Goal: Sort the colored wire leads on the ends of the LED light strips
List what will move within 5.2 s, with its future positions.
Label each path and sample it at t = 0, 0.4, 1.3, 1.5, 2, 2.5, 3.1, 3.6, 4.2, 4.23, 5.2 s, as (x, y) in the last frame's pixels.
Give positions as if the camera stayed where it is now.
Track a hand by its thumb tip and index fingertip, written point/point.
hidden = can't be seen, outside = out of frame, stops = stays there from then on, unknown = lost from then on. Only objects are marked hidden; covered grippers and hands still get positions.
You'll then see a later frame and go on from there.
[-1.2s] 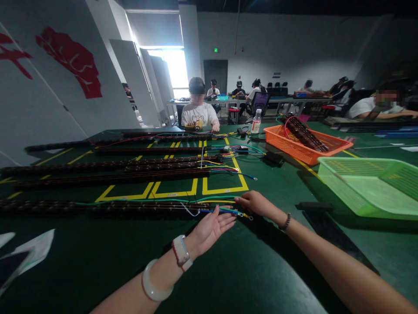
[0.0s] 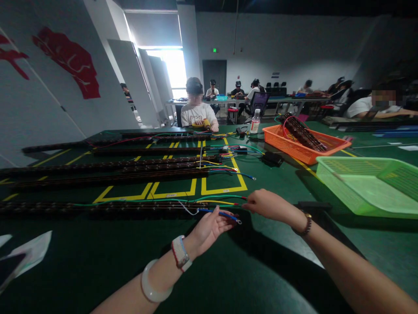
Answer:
left hand: (219, 206)/(231, 212) (220, 207)/(231, 216) (223, 208)/(235, 219) (228, 213)/(238, 229) (231, 216)/(241, 233) (231, 215)/(240, 232) (230, 215)/(240, 233) (231, 215)/(241, 234) (231, 214)/(238, 229) (231, 214)/(238, 229) (220, 206)/(227, 209)
right hand: (243, 206)/(254, 213) (240, 218)/(252, 227) (234, 212)/(243, 218) (234, 216)/(242, 222) (235, 222)/(242, 228) (240, 189)/(240, 193) (231, 204)/(227, 203) (222, 212)/(228, 218) (224, 214)/(224, 214) (224, 214)/(225, 214) (225, 217)/(217, 211)

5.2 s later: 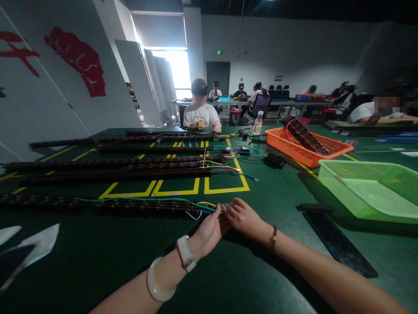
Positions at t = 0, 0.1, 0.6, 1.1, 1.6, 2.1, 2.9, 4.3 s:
right hand: (228, 216)/(219, 210) (228, 216)/(219, 210) (226, 222)/(218, 212) (237, 208)/(244, 211) (230, 227)/(232, 222) (235, 219)/(232, 216) (255, 234)/(259, 232) (241, 192)/(240, 194)

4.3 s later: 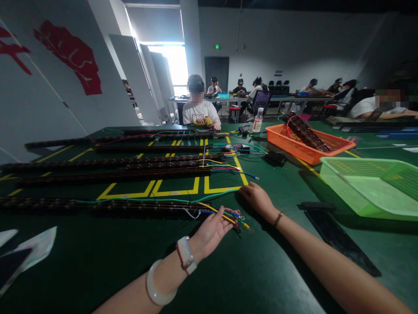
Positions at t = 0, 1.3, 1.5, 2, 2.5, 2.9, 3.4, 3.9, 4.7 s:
black LED strip with long green wire and colored leads: (107, 206) (110, 196) (110, 197) stops
right hand: (241, 191)/(241, 193) (243, 218)/(247, 223) (242, 205)/(245, 214) (239, 197)/(244, 202) (238, 198)/(243, 208) (243, 218)/(254, 233) (246, 210)/(255, 224) (244, 218)/(254, 230) (237, 218)/(242, 230)

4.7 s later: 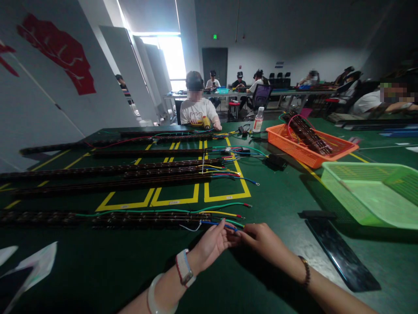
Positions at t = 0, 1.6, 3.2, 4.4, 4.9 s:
black LED strip with long green wire and colored leads: (104, 220) (94, 223) (112, 193) hidden hidden
long black LED strip with red, yellow and blue leads: (114, 169) (114, 169) (114, 169) (132, 160) (125, 153)
left hand: (226, 219)/(236, 229) (151, 249)/(162, 245) (132, 185)/(115, 187) unknown
right hand: (238, 232)/(243, 243) (202, 220)/(207, 210) (205, 187)/(206, 177) (218, 155)/(224, 153) (206, 130)/(218, 127)

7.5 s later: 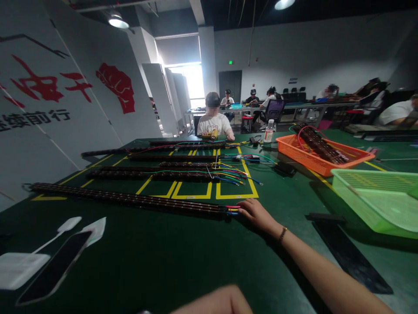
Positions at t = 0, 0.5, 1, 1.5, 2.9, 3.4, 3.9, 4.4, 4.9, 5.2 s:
long black LED strip with red, yellow and blue leads: (127, 199) (133, 200) (137, 200) (136, 200) (137, 204) (136, 206) (133, 208) stops
right hand: (239, 209)/(237, 206) (237, 212)/(237, 210) (236, 213)/(237, 210) (236, 218)/(238, 216) (237, 216)/(237, 215) (237, 217)/(237, 216) (235, 219)/(236, 215) (233, 219)/(237, 217) (234, 219)/(239, 218) (237, 217)/(241, 219)

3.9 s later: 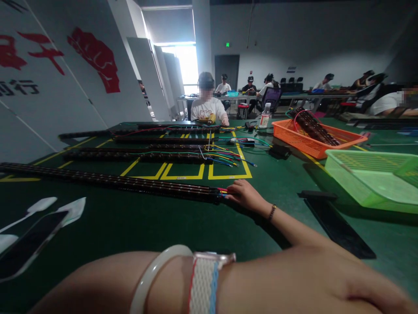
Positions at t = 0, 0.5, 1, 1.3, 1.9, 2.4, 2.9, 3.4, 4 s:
right hand: (226, 197)/(228, 194) (225, 197)/(229, 195) (226, 197)/(231, 196) (229, 194)/(233, 197) (232, 207)/(229, 201) (238, 199)/(240, 199) (235, 193)/(242, 198) (233, 183)/(240, 190) (235, 183)/(242, 192)

